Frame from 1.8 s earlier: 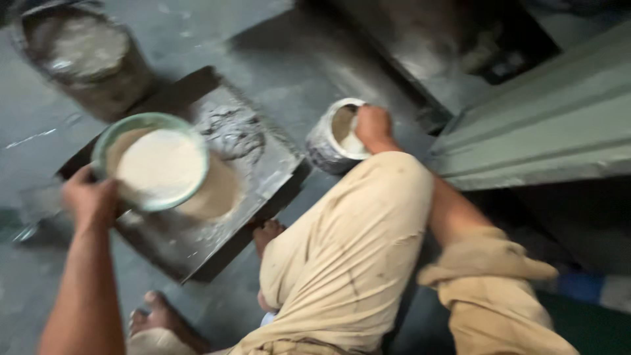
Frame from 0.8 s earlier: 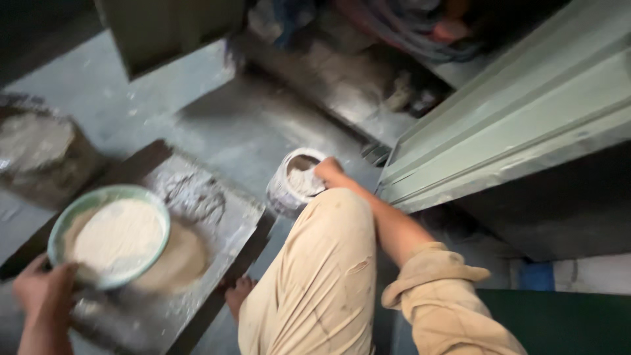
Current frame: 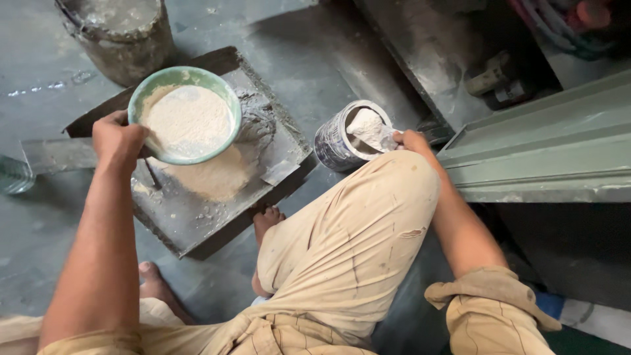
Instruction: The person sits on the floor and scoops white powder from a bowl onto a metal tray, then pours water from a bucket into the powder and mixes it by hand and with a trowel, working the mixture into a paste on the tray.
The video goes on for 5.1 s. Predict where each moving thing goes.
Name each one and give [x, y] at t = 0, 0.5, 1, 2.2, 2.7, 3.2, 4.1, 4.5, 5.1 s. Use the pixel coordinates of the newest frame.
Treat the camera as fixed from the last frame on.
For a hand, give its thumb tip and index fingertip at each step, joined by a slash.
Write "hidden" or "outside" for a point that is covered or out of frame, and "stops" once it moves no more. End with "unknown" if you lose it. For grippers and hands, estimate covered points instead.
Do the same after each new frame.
green round sieve: [185, 115] [188, 108] [174, 111] hidden [153, 154] [160, 148] [162, 141] [172, 152] [139, 138]
powder-coated flat scraper: [377, 133] [384, 123] [319, 88] hidden hidden hidden hidden hidden hidden
left hand: [150, 122]/[145, 105] [139, 113]/[139, 99] [122, 112]/[119, 96] unknown
right hand: [392, 132]/[391, 137] [407, 138]/[400, 147] [338, 83]/[335, 86] [341, 278]/[341, 272] unknown

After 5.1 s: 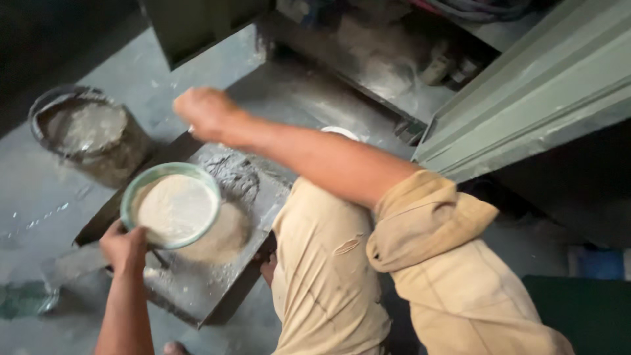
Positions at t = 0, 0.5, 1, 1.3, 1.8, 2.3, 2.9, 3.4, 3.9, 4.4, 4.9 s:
green round sieve: [171, 205] [156, 216] [171, 207] [153, 192] [123, 164] [95, 166] [110, 171] [119, 169] [124, 169] [126, 168] [113, 166]
powder-coated flat scraper: hidden [303, 116] [337, 131] [309, 105] [200, 192] [142, 223] [174, 235] [193, 196] [337, 123] [327, 153] [331, 156]
left hand: [147, 219]/[135, 207] [119, 227]/[110, 214] [133, 223]/[123, 208] [111, 209]/[110, 197] [67, 188]/[73, 177] [47, 191]/[54, 182] [60, 188]/[65, 183] [59, 184]/[62, 183] [73, 182]/[64, 175] [73, 182]/[65, 173] [66, 187]/[53, 177]
right hand: [192, 117]/[185, 113] [309, 96]/[310, 90] [344, 113]/[345, 106] [318, 94]/[319, 91] [208, 183]/[210, 180] [152, 230]/[148, 230] [181, 233]/[174, 233] [201, 182]/[198, 181] [345, 109]/[350, 107] [330, 154]/[330, 150] [330, 148]/[333, 144]

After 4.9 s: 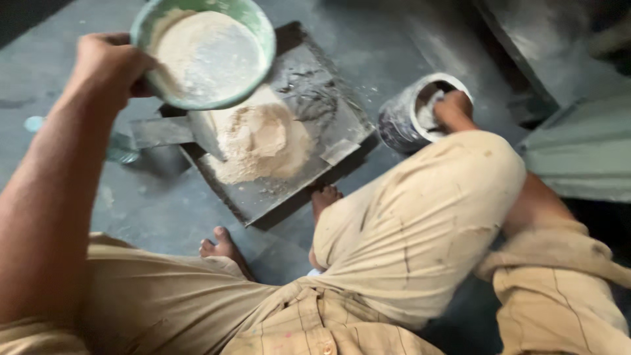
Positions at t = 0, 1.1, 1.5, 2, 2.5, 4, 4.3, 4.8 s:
green round sieve: [203, 47] [338, 101] [347, 114] [328, 91] [250, 116] [246, 120] [237, 112] [232, 113]
powder-coated flat scraper: [432, 110] [450, 111] [463, 107] [399, 62] [252, 94] [243, 70] [242, 66] [243, 59]
left hand: [155, 58]/[144, 42] [297, 97]/[296, 81] [310, 109]/[308, 97] [282, 95]/[283, 78] [212, 126]/[208, 111] [206, 126]/[199, 112] [202, 123]/[191, 106] [199, 122]/[189, 105]
right hand: [435, 101]/[440, 97] [470, 116]/[469, 126] [484, 115]/[475, 119] [423, 60]/[413, 59] [259, 84]/[257, 81] [254, 59]/[248, 55] [255, 53]/[248, 48] [255, 46]/[252, 44]

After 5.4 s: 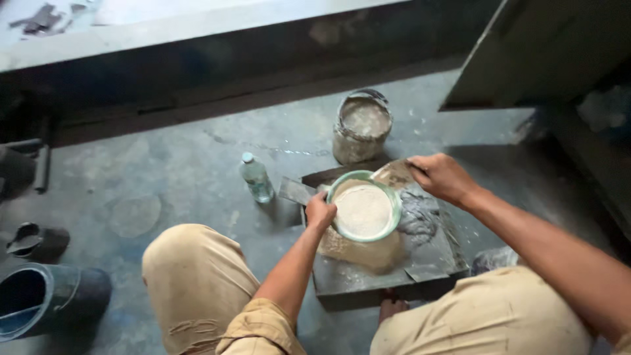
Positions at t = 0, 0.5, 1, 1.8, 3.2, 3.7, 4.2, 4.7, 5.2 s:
green round sieve: [364, 206] [360, 208] [363, 218] [355, 201] [362, 182] [367, 195] [366, 220] [369, 224] [364, 229]
powder-coated flat scraper: [392, 175] [394, 176] [395, 177] [401, 176] [552, 290] stops
left hand: [333, 202]/[331, 187] [334, 206]/[333, 194] [334, 203]/[335, 188] [330, 204]/[329, 193] [341, 175]/[341, 165] [337, 180]/[343, 169] [350, 191]/[337, 185] [342, 184]/[335, 199] [343, 195]/[341, 205]
right hand: [411, 169]/[407, 162] [413, 172]/[410, 167] [413, 172]/[407, 166] [419, 171]/[414, 165] [584, 287]/[585, 288] [509, 205]/[507, 195] [389, 239]/[395, 231] [395, 241]/[401, 232] [392, 238]/[402, 227]

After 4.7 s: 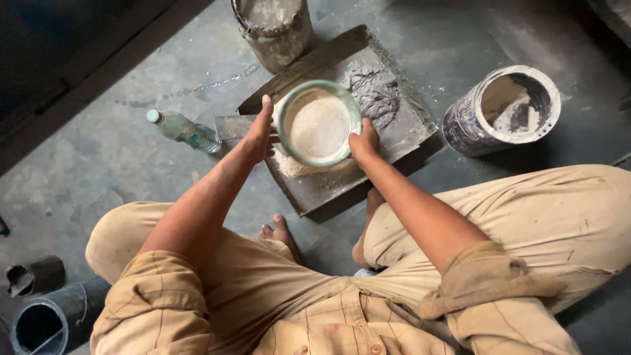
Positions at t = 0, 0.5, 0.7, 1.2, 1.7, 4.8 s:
green round sieve: [318, 123] [314, 131] [313, 131] [319, 112] [333, 34] hidden
small gray metal scraper: [401, 148] [401, 148] [401, 148] [401, 148] [401, 148] [330, 143]
left hand: [266, 92]/[275, 112] [272, 105]/[283, 116] [274, 104]/[282, 117] [273, 94]/[281, 113] [265, 48]/[264, 54] unknown
right hand: [350, 131]/[355, 118] [346, 128]/[354, 112] [347, 124]/[355, 108] [355, 115]/[367, 95] [377, 45]/[388, 21] [334, 154]/[327, 148]

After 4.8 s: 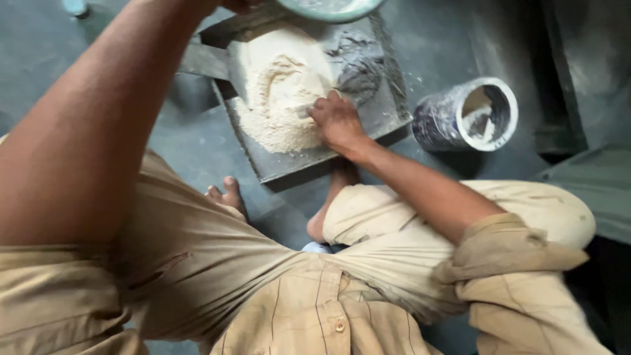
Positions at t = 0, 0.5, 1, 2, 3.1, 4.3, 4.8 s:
green round sieve: hidden outside [344, 18] outside [251, 15] outside outside
dark paint can with white rim: [465, 115] [465, 115] [465, 115] [499, 108] outside outside outside
small gray metal scraper: [307, 109] [341, 144] stops
right hand: [319, 125]/[311, 116] [358, 131]/[352, 122] [402, 54]/[400, 57] [530, 124]/[529, 119] outside outside outside

